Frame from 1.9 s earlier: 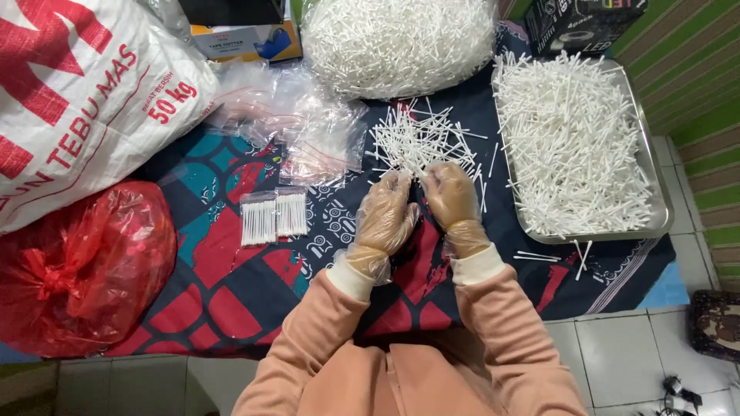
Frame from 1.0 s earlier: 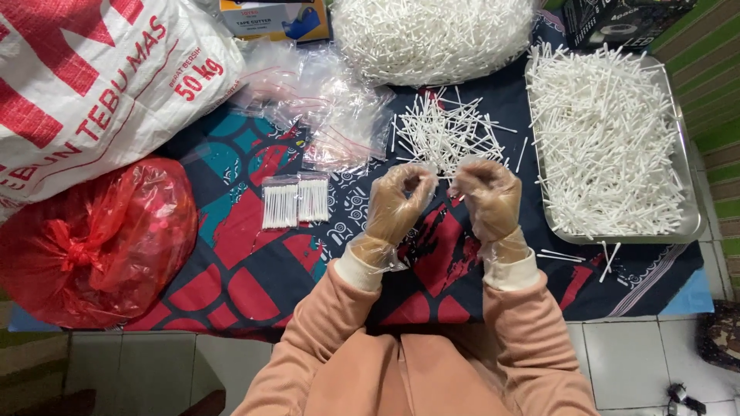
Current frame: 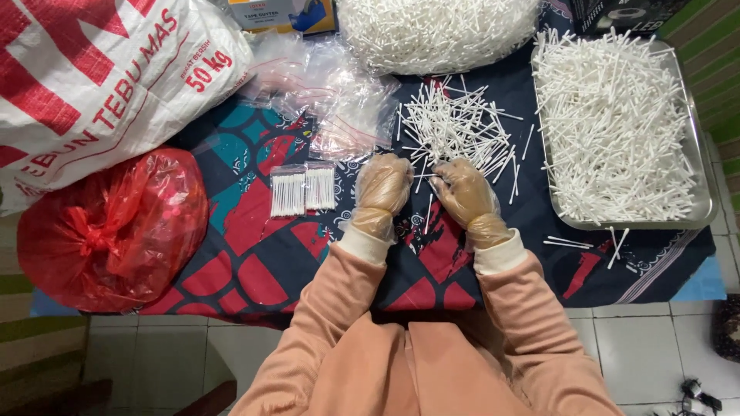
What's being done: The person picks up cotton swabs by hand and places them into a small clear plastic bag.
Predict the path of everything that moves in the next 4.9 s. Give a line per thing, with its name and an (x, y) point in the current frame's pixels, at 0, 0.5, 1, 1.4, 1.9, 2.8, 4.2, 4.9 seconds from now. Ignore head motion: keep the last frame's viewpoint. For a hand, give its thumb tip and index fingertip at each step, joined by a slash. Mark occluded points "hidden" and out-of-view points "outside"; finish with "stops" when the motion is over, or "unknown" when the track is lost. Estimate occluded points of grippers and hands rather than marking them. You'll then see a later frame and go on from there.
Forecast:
left hand: (410, 177)/(407, 176) (439, 214)/(424, 220) (428, 224)/(413, 229) (419, 190)/(409, 195) (415, 199)/(418, 185) (440, 226)/(428, 226) (433, 195)/(429, 198) (445, 177)/(441, 177)
right hand: (434, 180)/(433, 174) (435, 193)/(442, 184) (438, 178)/(437, 185) (438, 177)/(436, 178) (442, 188)/(439, 190) (452, 224)/(455, 220) (465, 172)/(464, 170) (444, 186)/(456, 187)

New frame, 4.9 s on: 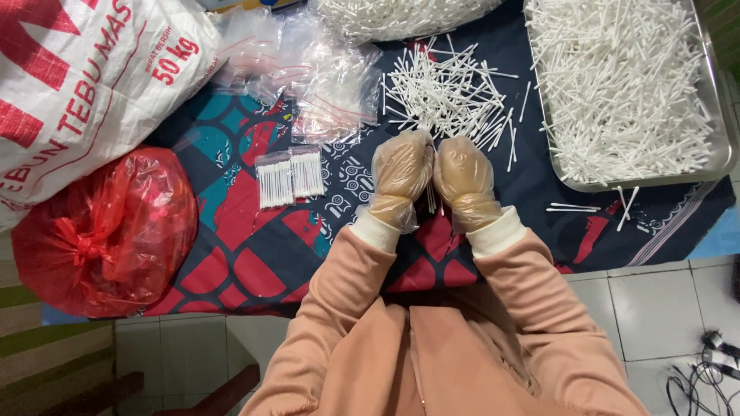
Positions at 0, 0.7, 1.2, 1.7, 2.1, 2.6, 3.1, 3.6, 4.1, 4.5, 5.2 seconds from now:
left hand: (431, 148)/(429, 148) (444, 167)/(440, 166) (443, 193)/(430, 197) (423, 100)/(419, 97) (411, 115)/(410, 113) (396, 144)/(394, 142) (426, 181)/(422, 180) (438, 203)/(435, 197) (451, 159)/(450, 151) (459, 126)/(452, 127) (448, 184)/(431, 190)
right hand: (434, 157)/(447, 157) (443, 150)/(448, 141) (424, 168)/(432, 167) (432, 114)/(428, 107) (427, 143)/(436, 133) (431, 177)/(438, 184) (435, 171)/(443, 146) (441, 174)/(447, 163) (476, 151)/(471, 142) (460, 147)/(462, 145) (451, 144)/(458, 140)

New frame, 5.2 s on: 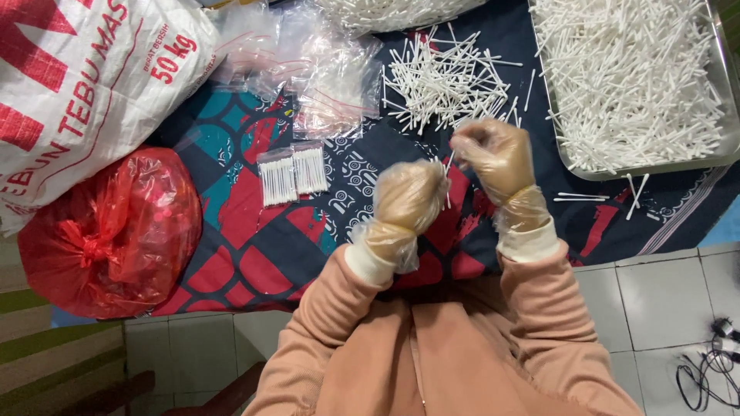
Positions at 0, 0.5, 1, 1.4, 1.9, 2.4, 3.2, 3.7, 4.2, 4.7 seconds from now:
left hand: (449, 179)/(432, 185) (436, 157)/(431, 153) (445, 126)/(447, 125) (436, 119)/(438, 126) (423, 190)/(412, 192) (428, 192)/(419, 191) (448, 125)/(443, 114) (434, 124)/(429, 118) (440, 152)/(430, 164) (428, 167)/(416, 176)
right hand: (451, 139)/(458, 135) (456, 141)/(453, 140) (458, 133)/(461, 131) (476, 106)/(474, 113) (443, 147)/(432, 141) (437, 165)/(427, 165) (461, 111)/(454, 105) (448, 118)/(448, 118) (452, 111)/(457, 105) (435, 159)/(430, 156)

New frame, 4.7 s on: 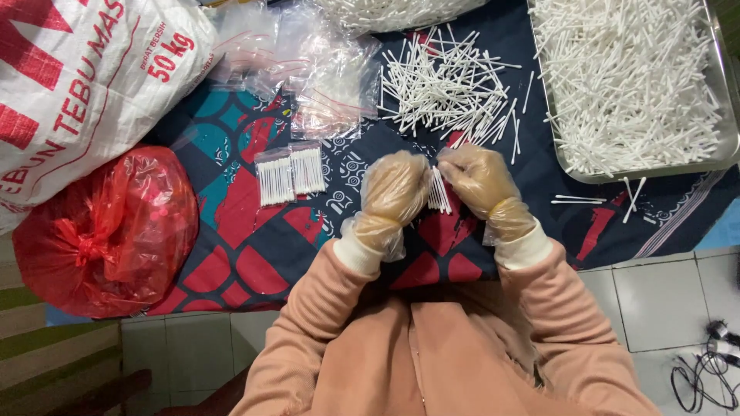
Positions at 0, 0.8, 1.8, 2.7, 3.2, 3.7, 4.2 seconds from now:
left hand: (430, 170)/(418, 178) (433, 136)/(428, 139) (426, 197)/(419, 197) (447, 129)/(439, 139) (414, 173)/(408, 180) (409, 185)/(412, 181) (448, 158)/(447, 151)
right hand: (437, 162)/(433, 159) (455, 134)/(466, 103) (439, 170)/(437, 166) (463, 126)/(458, 119) (445, 206)/(448, 154) (428, 221)/(443, 191) (489, 151)/(481, 141)

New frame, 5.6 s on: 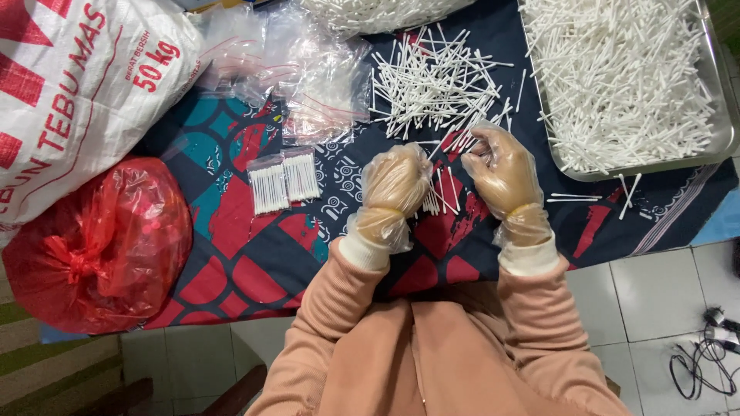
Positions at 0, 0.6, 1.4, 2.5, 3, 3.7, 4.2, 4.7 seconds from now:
small bunch of white cotton swabs: (438, 192) (438, 192) (438, 192) (438, 192) (435, 192) (432, 189) (427, 202) (427, 202)
left hand: (427, 162)/(417, 168) (428, 196)/(424, 197) (421, 159)/(419, 159) (414, 205)/(403, 209) (455, 227)/(436, 184) (450, 221)/(426, 171) (456, 168)/(442, 158) (441, 157)/(430, 155)
right hand: (463, 156)/(471, 132) (447, 175)/(452, 158) (441, 172)/(443, 168) (441, 211)/(446, 185) (445, 164)/(449, 169) (461, 180)/(463, 166) (472, 146)/(467, 135) (471, 142)/(472, 132)

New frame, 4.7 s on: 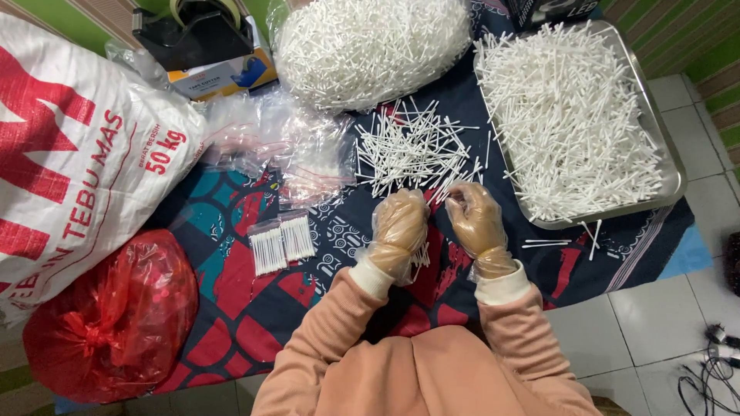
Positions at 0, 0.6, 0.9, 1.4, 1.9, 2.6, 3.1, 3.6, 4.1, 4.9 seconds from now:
left hand: (424, 213)/(414, 211) (412, 256)/(409, 260) (391, 254)/(384, 261) (395, 259)/(383, 265) (391, 267)/(385, 269) (387, 252)/(392, 218) (395, 285)/(389, 226) (405, 286)/(386, 230) (392, 200)/(380, 203) (402, 261)/(400, 261)
right hand: (448, 201)/(448, 193) (425, 231)/(429, 219) (433, 227)/(429, 217) (421, 246)/(421, 241) (449, 232)/(435, 235) (432, 293)/(438, 243) (419, 290)/(427, 240) (425, 272)/(433, 237) (402, 200)/(404, 192) (405, 227)/(402, 224)

